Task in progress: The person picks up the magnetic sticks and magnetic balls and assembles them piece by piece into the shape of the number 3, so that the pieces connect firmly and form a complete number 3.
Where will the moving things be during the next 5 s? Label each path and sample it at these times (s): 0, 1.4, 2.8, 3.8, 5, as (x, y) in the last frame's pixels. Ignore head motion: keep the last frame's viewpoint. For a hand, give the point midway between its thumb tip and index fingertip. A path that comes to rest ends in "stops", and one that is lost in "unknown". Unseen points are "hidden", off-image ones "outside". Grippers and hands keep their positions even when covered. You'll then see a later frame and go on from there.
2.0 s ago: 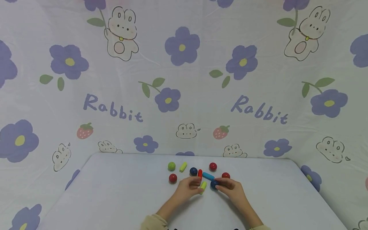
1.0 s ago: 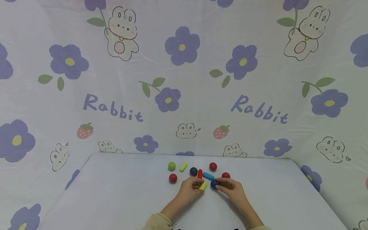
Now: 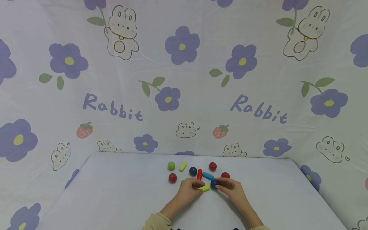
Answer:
yellow-green magnetic stick: (204, 188) (205, 189) (199, 190) (196, 197) (196, 199)
left hand: (205, 180) (206, 182) (201, 184) (198, 189) (198, 190)

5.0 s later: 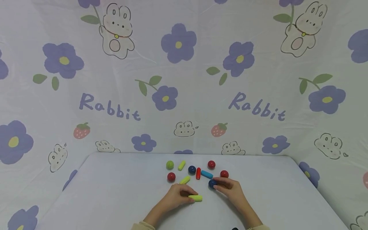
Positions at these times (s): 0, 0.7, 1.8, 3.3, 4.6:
dark blue magnetic ball: (213, 183) (211, 188) (208, 196) stops
left hand: (198, 189) (198, 188) (198, 189) (198, 188) (187, 169)
right hand: (215, 176) (213, 179) (210, 185) stops

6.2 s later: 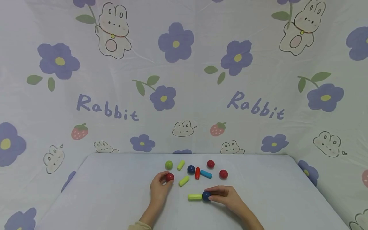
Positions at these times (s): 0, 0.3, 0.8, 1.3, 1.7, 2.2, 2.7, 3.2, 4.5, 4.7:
red magnetic ball: (170, 178) (169, 178) (173, 180) (176, 185) (176, 185) (176, 185) (173, 183) (171, 180) hidden hidden
left hand: (175, 171) (175, 171) (178, 173) (180, 177) (181, 177) (182, 178) (181, 177) (179, 175) (187, 181) (186, 177)

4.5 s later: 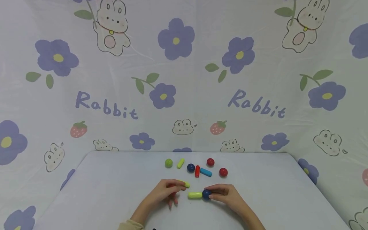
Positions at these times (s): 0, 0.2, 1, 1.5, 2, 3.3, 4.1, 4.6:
red magnetic ball: hidden hidden (176, 185) (177, 187) (181, 191) (184, 194) stops
yellow-green magnetic stick: (186, 185) (186, 179) (187, 173) stops
left hand: (186, 180) (185, 176) (185, 178) (186, 181) (189, 185) (192, 187) (202, 187) (202, 188)

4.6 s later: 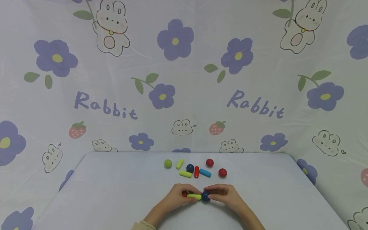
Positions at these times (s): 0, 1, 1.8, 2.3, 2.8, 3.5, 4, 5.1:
light blue magnetic stick: (205, 172) (205, 172) (205, 173) (205, 174) (205, 177) (207, 179) (205, 182) (205, 186)
right hand: (209, 184) (207, 165) (205, 166) (207, 166) (208, 169) (208, 170) (207, 173) (206, 176)

